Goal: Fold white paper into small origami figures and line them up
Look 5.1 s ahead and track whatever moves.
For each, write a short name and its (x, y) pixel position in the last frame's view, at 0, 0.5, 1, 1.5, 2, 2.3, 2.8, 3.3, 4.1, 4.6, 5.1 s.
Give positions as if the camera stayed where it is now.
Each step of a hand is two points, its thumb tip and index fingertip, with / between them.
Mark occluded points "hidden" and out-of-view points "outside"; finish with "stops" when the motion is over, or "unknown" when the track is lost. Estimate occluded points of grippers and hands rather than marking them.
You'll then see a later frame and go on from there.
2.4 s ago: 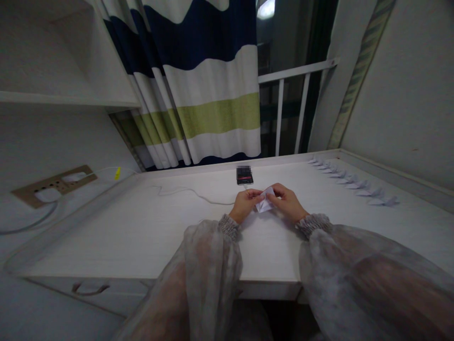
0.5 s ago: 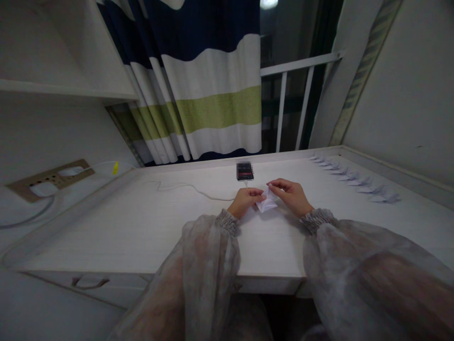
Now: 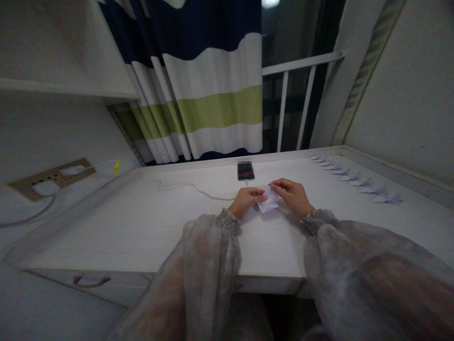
right hand: (271, 186)/(269, 188) (273, 184)/(270, 187) (269, 187)/(268, 190) (271, 185)/(268, 189) (267, 190)/(267, 192) (267, 192)/(267, 197) (267, 191)/(269, 198) (268, 187)/(272, 197) stops

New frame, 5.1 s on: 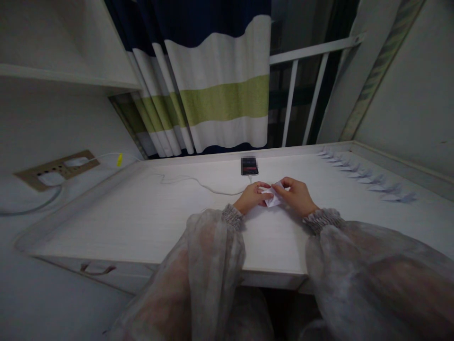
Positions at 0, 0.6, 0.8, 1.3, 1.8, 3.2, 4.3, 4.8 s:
white folded origami paper: (273, 195) (274, 194) (273, 194) (272, 200) (268, 191) (265, 186) (261, 185) (268, 192)
left hand: (273, 196)/(271, 189) (275, 201)/(272, 187) (276, 205)/(272, 188) (279, 200)/(275, 193) (270, 185)/(264, 185) (269, 183)/(266, 184) (263, 180)/(264, 182) (274, 184)/(272, 188)
right hand: (274, 185)/(277, 191) (277, 183)/(279, 189) (277, 183)/(279, 188) (271, 187)/(272, 192) (272, 186)/(273, 188) (270, 187)/(270, 188) (267, 190)/(264, 183) (274, 181)/(269, 178)

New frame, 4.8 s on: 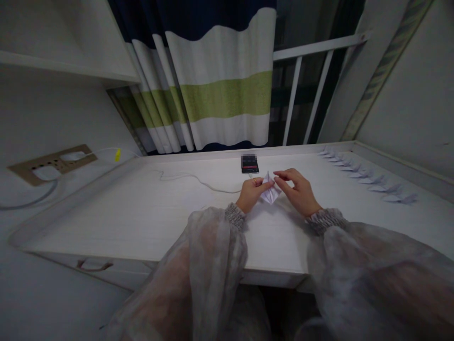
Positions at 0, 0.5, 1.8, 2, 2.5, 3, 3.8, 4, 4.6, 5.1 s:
white folded origami paper: (270, 190) (272, 198) (270, 201) (270, 201) (272, 200) (262, 182) (268, 182) (268, 184) (271, 185) (272, 185)
left hand: (276, 182)/(273, 186) (282, 192)/(276, 196) (281, 199)/(276, 200) (280, 198)/(275, 200) (281, 197)/(276, 198) (267, 177)/(262, 176) (268, 179)/(262, 179) (270, 180)/(263, 181) stops
right hand: (275, 180)/(270, 176) (274, 182)/(271, 186) (279, 178)/(278, 185) (280, 177)/(277, 183) (279, 178)/(278, 185) (268, 186)/(276, 185) (274, 186)/(274, 184) (273, 188)/(275, 184) (276, 183)/(275, 181) (275, 180)/(275, 182)

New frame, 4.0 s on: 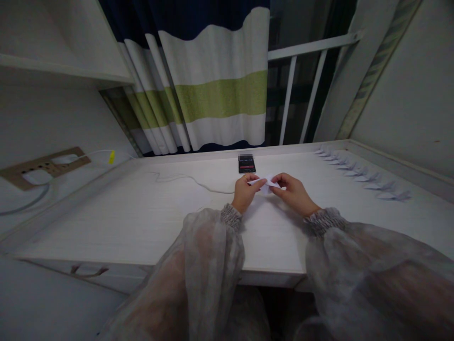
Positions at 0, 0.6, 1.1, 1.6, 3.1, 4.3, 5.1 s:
white folded origami paper: (265, 184) (268, 185) (269, 186) (271, 186) (272, 188) (271, 189) (277, 190)
left hand: (267, 180)/(260, 181) (269, 180)/(260, 182) (269, 181)/(261, 182) (270, 182)/(265, 178) (274, 188)/(268, 186) (272, 186)/(268, 185) (277, 199)/(275, 184)
right hand: (270, 188)/(272, 184) (272, 183)/(272, 181) (272, 180)/(272, 182) (273, 181)/(275, 180) (275, 179)/(279, 175) (274, 181)/(275, 183) (276, 181)/(280, 184)

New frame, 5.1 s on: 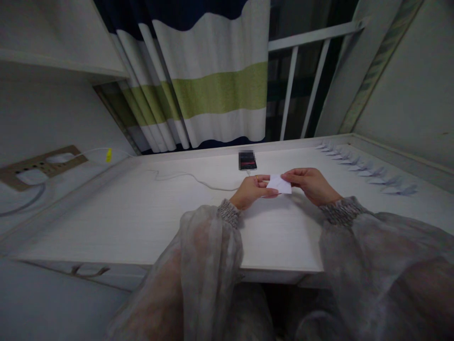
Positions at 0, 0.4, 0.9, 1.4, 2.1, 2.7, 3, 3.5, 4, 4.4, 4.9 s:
right hand: (279, 175)/(282, 179) (284, 175)/(286, 178) (286, 176)/(288, 178) (278, 179)/(282, 183) (275, 188)/(278, 189) (276, 185)/(279, 189) (276, 182)/(278, 188) (277, 185)/(282, 187) (281, 182)/(286, 184) stops

